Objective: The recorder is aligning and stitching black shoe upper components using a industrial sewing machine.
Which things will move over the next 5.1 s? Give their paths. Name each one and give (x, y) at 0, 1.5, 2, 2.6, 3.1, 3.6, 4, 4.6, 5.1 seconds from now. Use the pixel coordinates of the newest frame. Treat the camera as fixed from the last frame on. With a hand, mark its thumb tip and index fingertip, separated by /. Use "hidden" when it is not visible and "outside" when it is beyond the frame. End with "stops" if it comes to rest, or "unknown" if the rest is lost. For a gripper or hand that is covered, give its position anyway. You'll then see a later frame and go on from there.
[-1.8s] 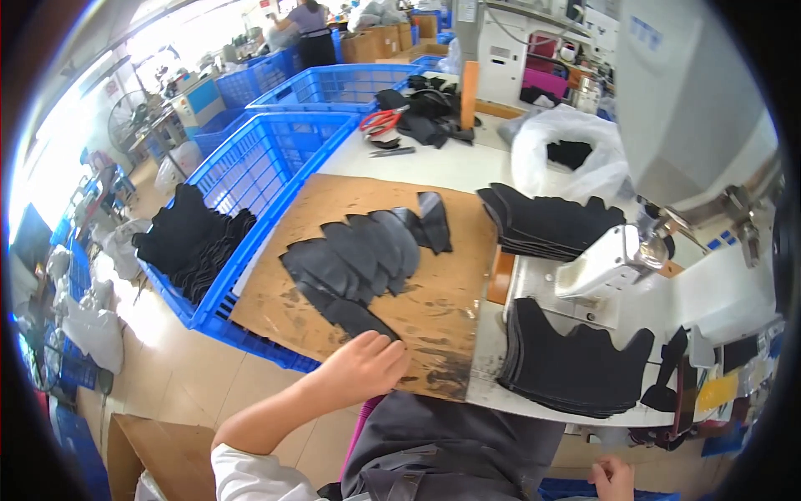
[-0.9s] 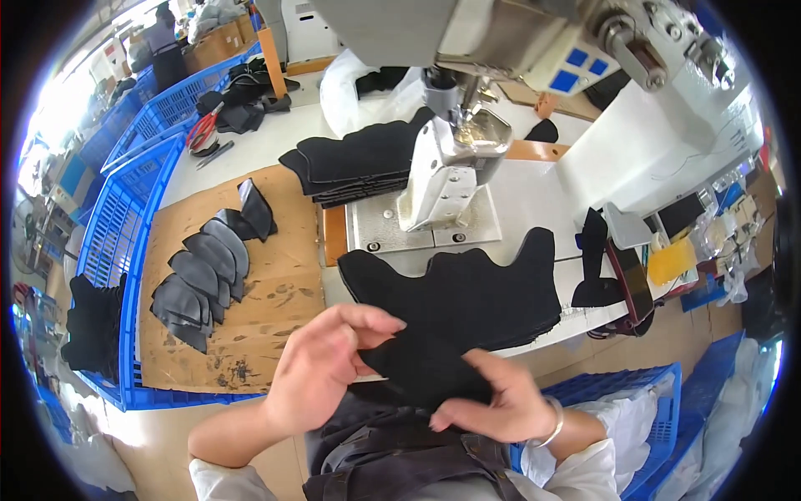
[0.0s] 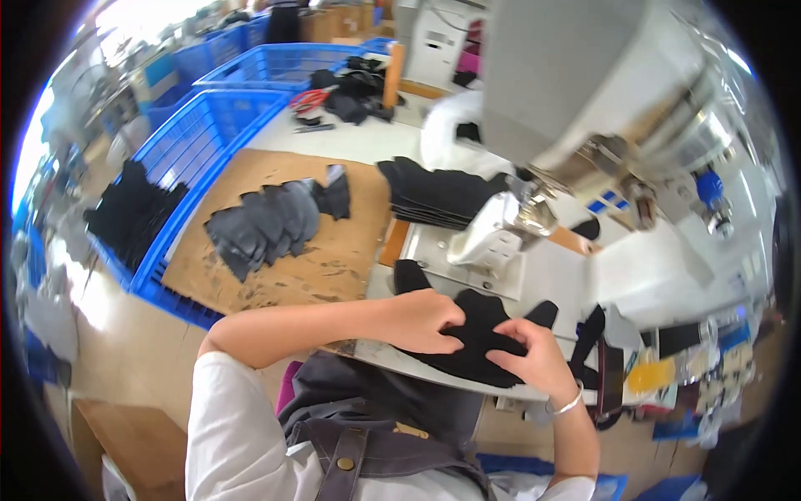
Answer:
large black three-lobed shoe upper panel: (476, 326) (476, 326) (476, 326) (476, 326) (476, 326) (476, 326) (476, 325) (443, 258) (456, 189)
left hand: (456, 349)/(433, 335) (447, 349)/(422, 331) (438, 351)/(422, 334) (430, 399)/(479, 355) (424, 391)/(476, 365) (437, 397)/(484, 358) (455, 365)/(467, 312) (370, 269)/(410, 224) (414, 213)/(422, 181)
right hand: (488, 358)/(497, 334) (475, 368)/(491, 334) (475, 370)/(492, 335) (514, 361)/(525, 362) (512, 366)/(524, 366) (474, 392)/(492, 339) (515, 375)/(518, 342) (527, 372)/(533, 345) (506, 393)/(501, 375)

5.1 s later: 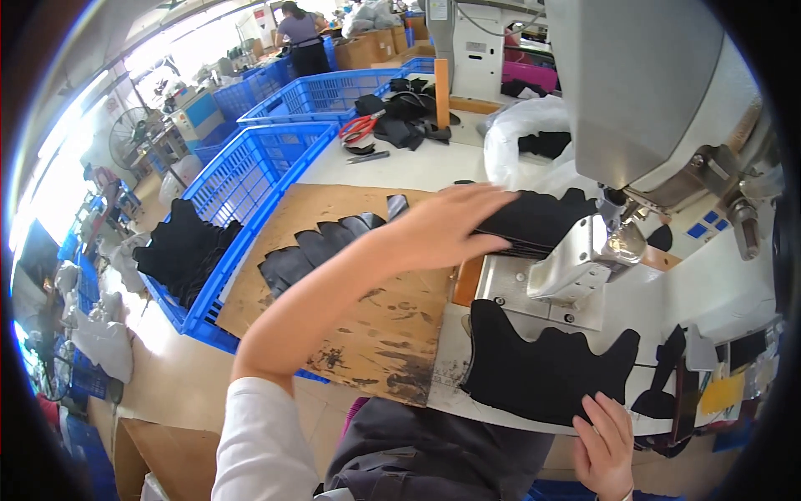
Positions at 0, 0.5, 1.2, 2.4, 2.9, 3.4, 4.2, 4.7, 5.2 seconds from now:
fanned bunch of dark grey leaf-shaped pieces: (319, 247) (325, 264) (310, 245) (386, 287) stops
small black leaf-shaped piece: hidden hidden hidden (384, 189) (396, 211) (449, 219) (554, 384) stops
left hand: (485, 247)/(490, 211) (303, 324)/(310, 294) (311, 248)/(306, 250) (383, 178)/(376, 185) (396, 223)/(385, 204) (375, 216)/(363, 191) (539, 401)/(521, 377) (536, 403)/(516, 376) (527, 400)/(508, 376)
right hand: (581, 435)/(578, 417) (444, 452)/(430, 434) (399, 406)/(392, 382) (455, 389)/(446, 361) (416, 202)/(410, 191) (452, 238)/(457, 214) (561, 403)/(568, 371) (559, 408)/(568, 374) (548, 410)/(566, 368)

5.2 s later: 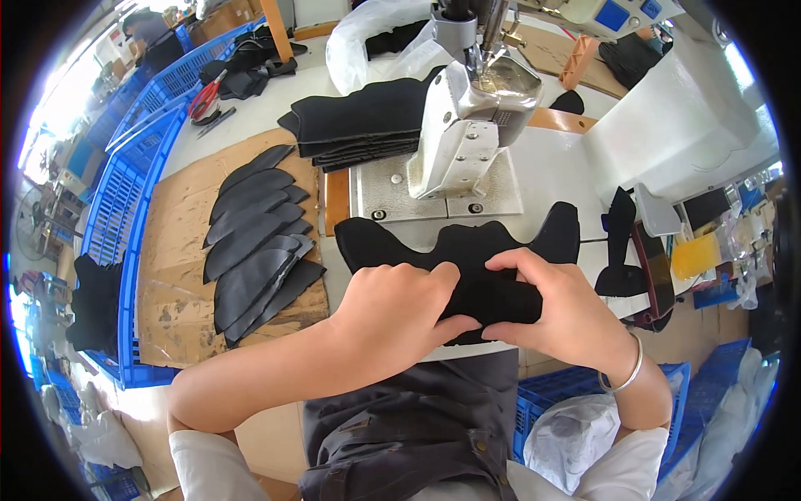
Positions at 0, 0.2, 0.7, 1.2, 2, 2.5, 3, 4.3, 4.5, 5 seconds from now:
small black leaf-shaped piece: (482, 298) (466, 297) (467, 301) (493, 303) (492, 305) (499, 302) hidden hidden hidden hidden
large black three-lobed shoe upper panel: (469, 266) (469, 266) (469, 266) (469, 266) (469, 266) (469, 266) (282, 93) (364, 107) stops
left hand: (462, 323)/(427, 300) (441, 317)/(407, 303) (433, 318)/(405, 306) (467, 374)/(479, 299) (460, 369)/(492, 316) (497, 351)/(513, 281) (223, 154)/(236, 101) (300, 269)/(296, 247) (296, 265)/(291, 248) (291, 261)/(288, 245)
right hand: (494, 329)/(498, 271) (493, 331)/(499, 265) (492, 338)/(499, 267) (515, 306)/(534, 286) (532, 311)/(549, 303) (540, 319)/(532, 283) (547, 338)/(539, 318) (333, 260)/(327, 258) stops

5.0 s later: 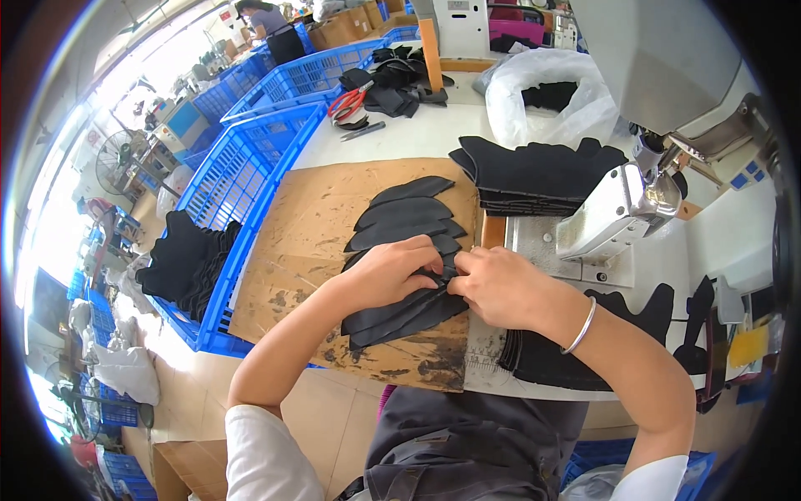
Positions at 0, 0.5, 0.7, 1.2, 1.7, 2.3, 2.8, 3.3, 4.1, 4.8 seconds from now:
small black leaf-shaped piece: (423, 278) (382, 290) (270, 304) (394, 397) (596, 350) (598, 352) (598, 354) (587, 350) (599, 351) (596, 358)
left hand: (431, 285)/(433, 269) (367, 281)/(363, 277) (221, 292)/(223, 286) (343, 423)/(365, 373) (580, 367)/(558, 353) (583, 366)/(564, 339) (581, 368)/(566, 339) (564, 364)/(541, 346) (554, 418)/(589, 356) (543, 423)/(589, 377)
right hand: (470, 294)/(464, 292) (465, 295)/(458, 289) (460, 293)/(453, 288) (425, 403)/(406, 326) (604, 364)/(609, 352) (603, 371)/(616, 342) (602, 373)/(616, 344) (599, 379)/(617, 345) (599, 370)/(622, 345) (630, 363)/(644, 363)

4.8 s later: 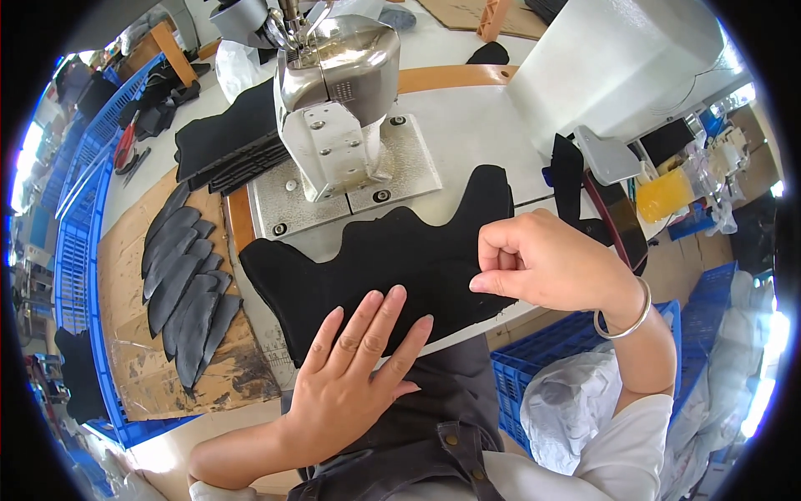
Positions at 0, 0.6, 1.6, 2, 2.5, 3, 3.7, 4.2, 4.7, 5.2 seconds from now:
small black leaf-shaped piece: hidden hidden hidden hidden (218, 316) (231, 301) (119, 415) (194, 366) (395, 313) (416, 306)
large black three-lobed shoe upper panel: (390, 266) (390, 266) (140, 180) (248, 111) (225, 127) stops
left hand: (405, 389)/(423, 325) (404, 385)/(426, 322) (116, 264)/(102, 204) (251, 152)/(228, 137) (235, 306)/(212, 295) (229, 307)/(220, 306) (104, 428)/(105, 421) (149, 380)/(152, 368) (379, 338)/(350, 329) (405, 335)/(359, 313)
right hand: (475, 287)/(500, 278) (481, 289)/(504, 270) (464, 326)/(431, 292) (448, 351)/(413, 331) (320, 341)/(282, 322) (258, 298)/(247, 291) (246, 289)/(246, 287) (249, 384)/(219, 345) (426, 327)/(409, 294) (446, 325)/(443, 284)

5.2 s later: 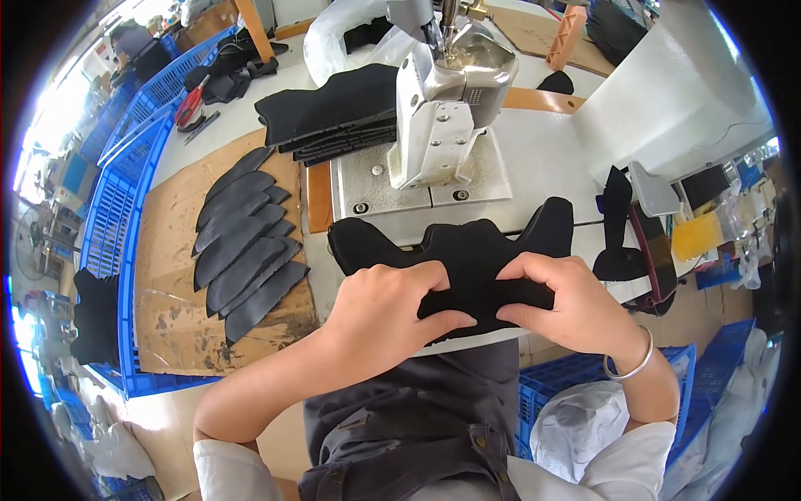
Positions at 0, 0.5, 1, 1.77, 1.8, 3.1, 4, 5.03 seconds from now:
small black leaf-shaped piece: (482, 298) (485, 299) (478, 299) (466, 303) (467, 302) (496, 296) hidden hidden
large black three-lobed shoe upper panel: (461, 267) (461, 267) (461, 267) (461, 267) (461, 267) (461, 267) (251, 76) (353, 89)
left hand: (467, 324)/(427, 297) (471, 325)/(432, 296) (461, 321)/(424, 301) (426, 326)/(422, 298) (422, 325)/(426, 290) (449, 353)/(496, 311) (220, 123)/(225, 85) (250, 226)/(244, 211)
right hand: (504, 320)/(506, 283) (507, 319)/(510, 284) (490, 327)/(508, 282) (489, 331)/(513, 279) (490, 331)/(513, 279) (545, 306)/(568, 282) (551, 312)/(537, 289) (471, 336)/(446, 323)

